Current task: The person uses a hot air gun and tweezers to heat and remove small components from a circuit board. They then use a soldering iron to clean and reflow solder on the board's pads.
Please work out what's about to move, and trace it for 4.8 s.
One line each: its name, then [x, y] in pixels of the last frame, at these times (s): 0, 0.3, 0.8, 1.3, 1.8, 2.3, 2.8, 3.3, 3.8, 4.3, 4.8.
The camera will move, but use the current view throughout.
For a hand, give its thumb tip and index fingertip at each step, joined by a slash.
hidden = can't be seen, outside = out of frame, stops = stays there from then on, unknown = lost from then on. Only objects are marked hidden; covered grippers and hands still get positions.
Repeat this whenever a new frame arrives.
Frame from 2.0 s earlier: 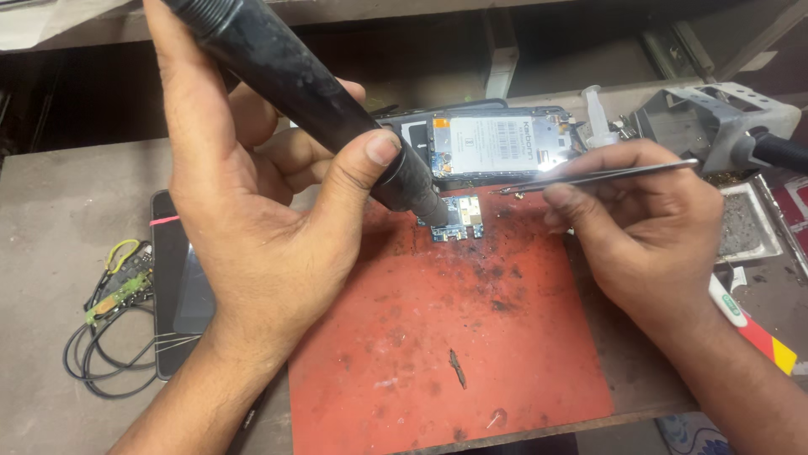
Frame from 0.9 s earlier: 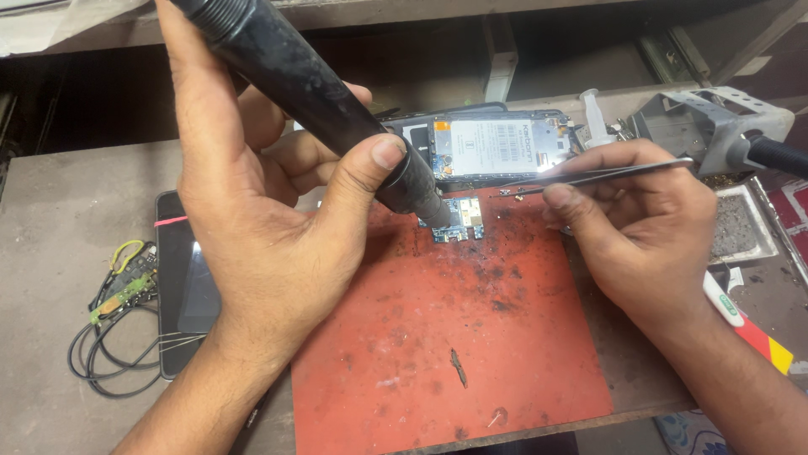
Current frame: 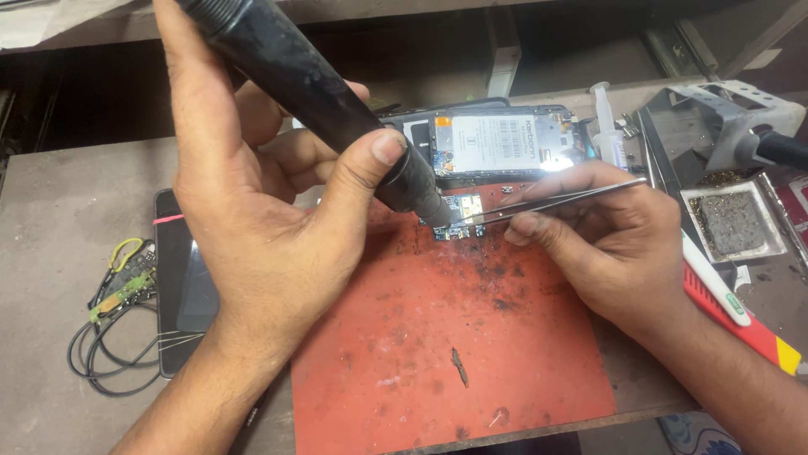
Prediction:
black hot air gun: [321, 99] [324, 101] [319, 100] [320, 100] [320, 100] [317, 100] [319, 98] [303, 92] [310, 92] [308, 93] [296, 87]
metal tweezers: [552, 202] [550, 203] [545, 205] [543, 210] [544, 207] [541, 208] [542, 207] [596, 182] [587, 184] [606, 182] [581, 192]
left hand: [387, 126]/outside [392, 130]/outside [388, 121]/outside [386, 122]/outside [386, 123]/outside [386, 122]/outside [381, 127]/outside [370, 117]/outside [377, 118]/outside [374, 116]/outside [362, 115]/outside
right hand: [526, 221]/[526, 198] [526, 220]/[525, 199] [523, 223]/[523, 201] [520, 227]/[519, 203] [520, 226]/[519, 202] [517, 228]/[516, 204] [520, 224]/[519, 203] [558, 190]/[568, 175] [555, 193]/[559, 176] [564, 193]/[571, 174] [544, 211]/[550, 185]

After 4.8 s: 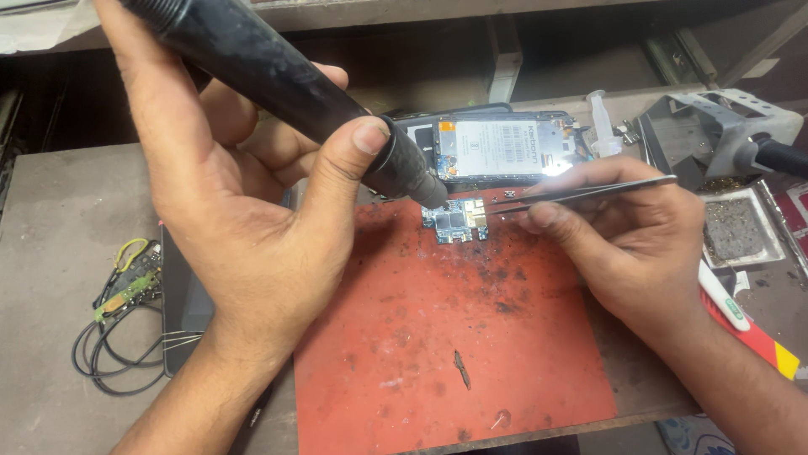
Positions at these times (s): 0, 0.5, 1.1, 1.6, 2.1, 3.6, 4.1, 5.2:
black hot air gun: [295, 91] [288, 90] [277, 79] [298, 93] [303, 92] [306, 100] [302, 98] [320, 101]
metal tweezers: [582, 193] [571, 197] [572, 201] [556, 189] [580, 167] [532, 179] stops
left hand: [361, 119]/[112, 6] [360, 106]/outside [351, 96]/outside [360, 118]/[123, 3] [361, 118]/[128, 10] [352, 112]/outside [352, 112]/outside [371, 110]/outside
right hand: [545, 213]/[550, 186] [540, 212]/[546, 189] [538, 218]/[545, 194] [530, 207]/[534, 179] [551, 181]/[553, 158] [513, 193]/[527, 166] stops

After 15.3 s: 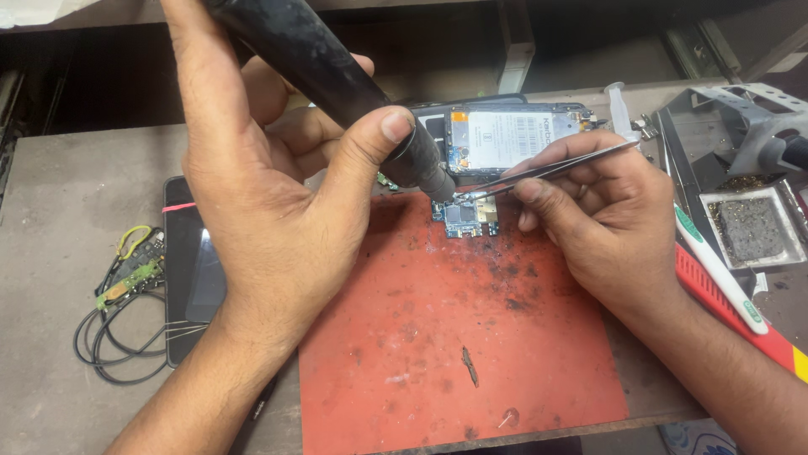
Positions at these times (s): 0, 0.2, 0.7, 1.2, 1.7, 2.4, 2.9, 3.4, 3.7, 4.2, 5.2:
black hot air gun: [342, 86] [341, 86] [341, 86] [342, 85] [338, 83] [330, 81] [319, 81] [321, 79] [319, 79] [324, 81] [337, 85]
metal tweezers: [547, 169] [547, 169] [547, 170] [547, 169] [547, 170] [565, 165] [594, 162] [596, 162] [622, 160] [563, 166] [556, 173]
left hand: [394, 97]/outside [390, 104]/outside [392, 102]/outside [392, 102]/outside [387, 99]/outside [381, 102]/outside [374, 97]/outside [376, 95]/outside [374, 100]/outside [381, 98]/outside [394, 102]/outside
right hand: [531, 185]/[537, 165] [530, 186]/[538, 164] [528, 185]/[537, 165] [529, 187]/[537, 164] [530, 185]/[538, 163] [543, 179]/[560, 152] [563, 172]/[579, 154] [564, 175]/[581, 157] [584, 172]/[609, 150] [543, 179]/[558, 154] [536, 186]/[544, 164]

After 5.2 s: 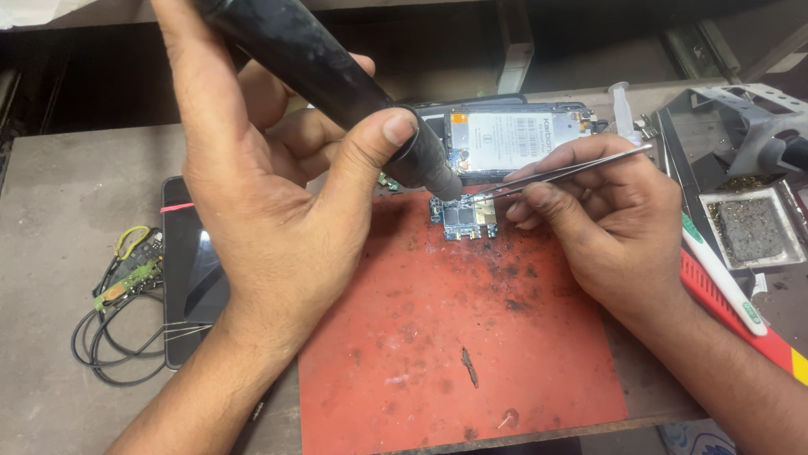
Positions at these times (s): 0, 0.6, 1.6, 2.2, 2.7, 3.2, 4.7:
right hand: [537, 187]/[546, 164] [540, 186]/[544, 166] [543, 184]/[553, 160] [540, 188]/[545, 166] [536, 188]/[542, 168] [537, 189]/[543, 169] [550, 181]/[561, 157]

